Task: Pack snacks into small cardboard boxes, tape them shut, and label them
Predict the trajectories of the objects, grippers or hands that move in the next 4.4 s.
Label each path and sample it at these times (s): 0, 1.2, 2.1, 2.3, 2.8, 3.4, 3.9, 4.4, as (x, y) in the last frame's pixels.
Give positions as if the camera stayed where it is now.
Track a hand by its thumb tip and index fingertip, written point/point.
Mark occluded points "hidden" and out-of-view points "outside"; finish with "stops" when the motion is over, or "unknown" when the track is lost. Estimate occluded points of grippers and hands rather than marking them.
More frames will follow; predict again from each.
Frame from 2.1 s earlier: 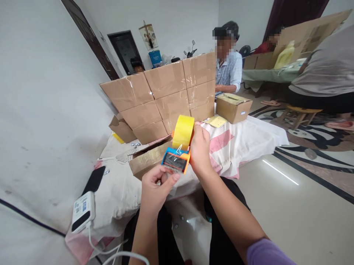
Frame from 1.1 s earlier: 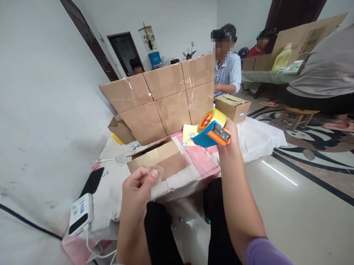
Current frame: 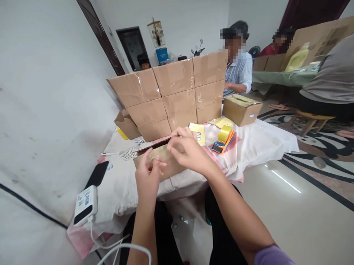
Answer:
small blue and white sticker: hidden hidden hidden hidden hidden (190, 131) (176, 171) (184, 170)
left hand: (156, 156)/(153, 152) (166, 163)/(162, 151) (171, 163)/(174, 152) (171, 163)/(175, 152) (173, 163)/(175, 151) (171, 167)/(173, 159) (173, 170)/(175, 167) (184, 167)/(183, 167)
right hand: (171, 147)/(169, 151) (171, 142)/(171, 144) (175, 137)/(178, 138) (192, 132)/(191, 132) (200, 136)/(200, 133) (192, 132)/(193, 133) (181, 171)/(180, 171) (190, 173)/(189, 173)

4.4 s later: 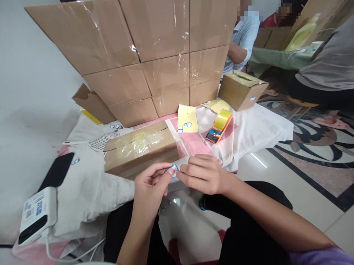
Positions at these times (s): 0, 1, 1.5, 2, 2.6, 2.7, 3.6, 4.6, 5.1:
small cardboard box: (141, 151) (141, 151) (141, 151) (141, 151) (154, 152) (147, 153) stops
small blue and white sticker: (173, 172) hidden hidden (220, 150) (185, 142) (178, 146) (172, 155) stops
small blue and white sticker: hidden (194, 145) hidden hidden (189, 118) stops
left hand: (173, 168)/(172, 167) (204, 144)/(199, 146) unknown
right hand: (182, 176)/(180, 176) (202, 187)/(195, 187) (214, 178)/(206, 173) (224, 151)/(217, 147) (186, 141)/(187, 139) (180, 144)/(181, 143) (172, 152)/(174, 152) (167, 151)/(173, 145) (170, 174)/(165, 132)

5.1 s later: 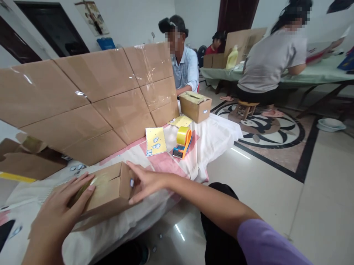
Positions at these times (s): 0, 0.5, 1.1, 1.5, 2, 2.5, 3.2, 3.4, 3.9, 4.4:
tape dispenser with yellow tape roll: (183, 143) (183, 143) (183, 143) (183, 143) (183, 143) (154, 152) (178, 137) (181, 139) (152, 165) (180, 138)
small cardboard box: (102, 194) (138, 133) (217, 118) (206, 113) (195, 108) (181, 112) stops
small blue and white sticker: (156, 139) (156, 139) (156, 139) (156, 139) (156, 139) hidden hidden hidden (156, 151) (149, 152)
left hand: (91, 188)/(94, 176) (94, 189)/(79, 170) (142, 169)/(139, 165) (141, 170)/(139, 165) (142, 170)/(140, 164) (138, 179)/(142, 171) (142, 181)/(145, 179) (142, 178)/(145, 175) (142, 159)/(143, 151) (138, 156)/(140, 154)
right hand: (133, 207)/(124, 163) (164, 159)/(181, 118) (220, 131)/(243, 115) (208, 124)/(229, 110) (196, 115)/(201, 115) (139, 150)/(144, 140) (174, 128)/(179, 125) (176, 134)/(182, 128) (148, 162)/(149, 151) (175, 132)/(181, 125)

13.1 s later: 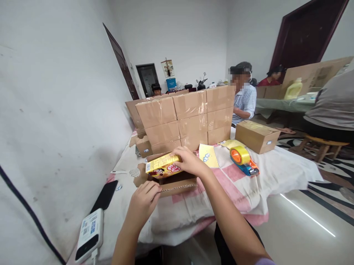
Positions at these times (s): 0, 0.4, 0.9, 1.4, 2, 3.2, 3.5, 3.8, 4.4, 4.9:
small cardboard box: (170, 181) (170, 181) (171, 181) (172, 180) (172, 178) (175, 180) (177, 179) (177, 179) (177, 179) (180, 179)
left hand: (158, 190)/(161, 193) (159, 188)/(162, 191) (159, 187)/(161, 190) (159, 187)/(161, 189) (143, 177)/(129, 171) (160, 173)/(159, 167) (169, 172)/(171, 167) stops
right hand: (175, 164)/(169, 159) (180, 170)/(176, 168) (183, 168)/(177, 166) (182, 167)/(177, 165) (193, 150)/(193, 149) (189, 155)/(184, 159) (188, 156)/(184, 159) (188, 157)/(183, 158) (191, 160)/(184, 159) (218, 154)/(218, 147)

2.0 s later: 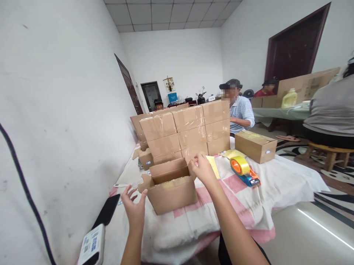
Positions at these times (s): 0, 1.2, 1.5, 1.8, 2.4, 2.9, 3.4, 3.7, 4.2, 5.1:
tape dispenser with yellow tape roll: (244, 171) (244, 171) (244, 171) (244, 171) (244, 171) (244, 171) (241, 168) (244, 176) (235, 179) (210, 182)
small cardboard box: (171, 189) (174, 191) (176, 190) (176, 190) (177, 190) (179, 190) (181, 190) (181, 190) (179, 192) (177, 192)
left hand: (145, 189)/(131, 184) (161, 185)/(160, 178) (170, 184)/(171, 179) (171, 183)/(172, 179) (171, 183)/(172, 179) (170, 184)/(170, 179) (169, 183)/(170, 180) (169, 183)/(170, 180) (172, 188)/(170, 180) (181, 189)/(177, 179)
right hand: (192, 161)/(192, 160) (188, 166)/(184, 170) (188, 168)/(184, 170) (187, 168)/(183, 169) (190, 171)/(184, 171) (217, 164)/(217, 157) (239, 167)/(244, 160) (235, 172)/(240, 172) (228, 166)/(225, 168) (209, 166)/(207, 169)

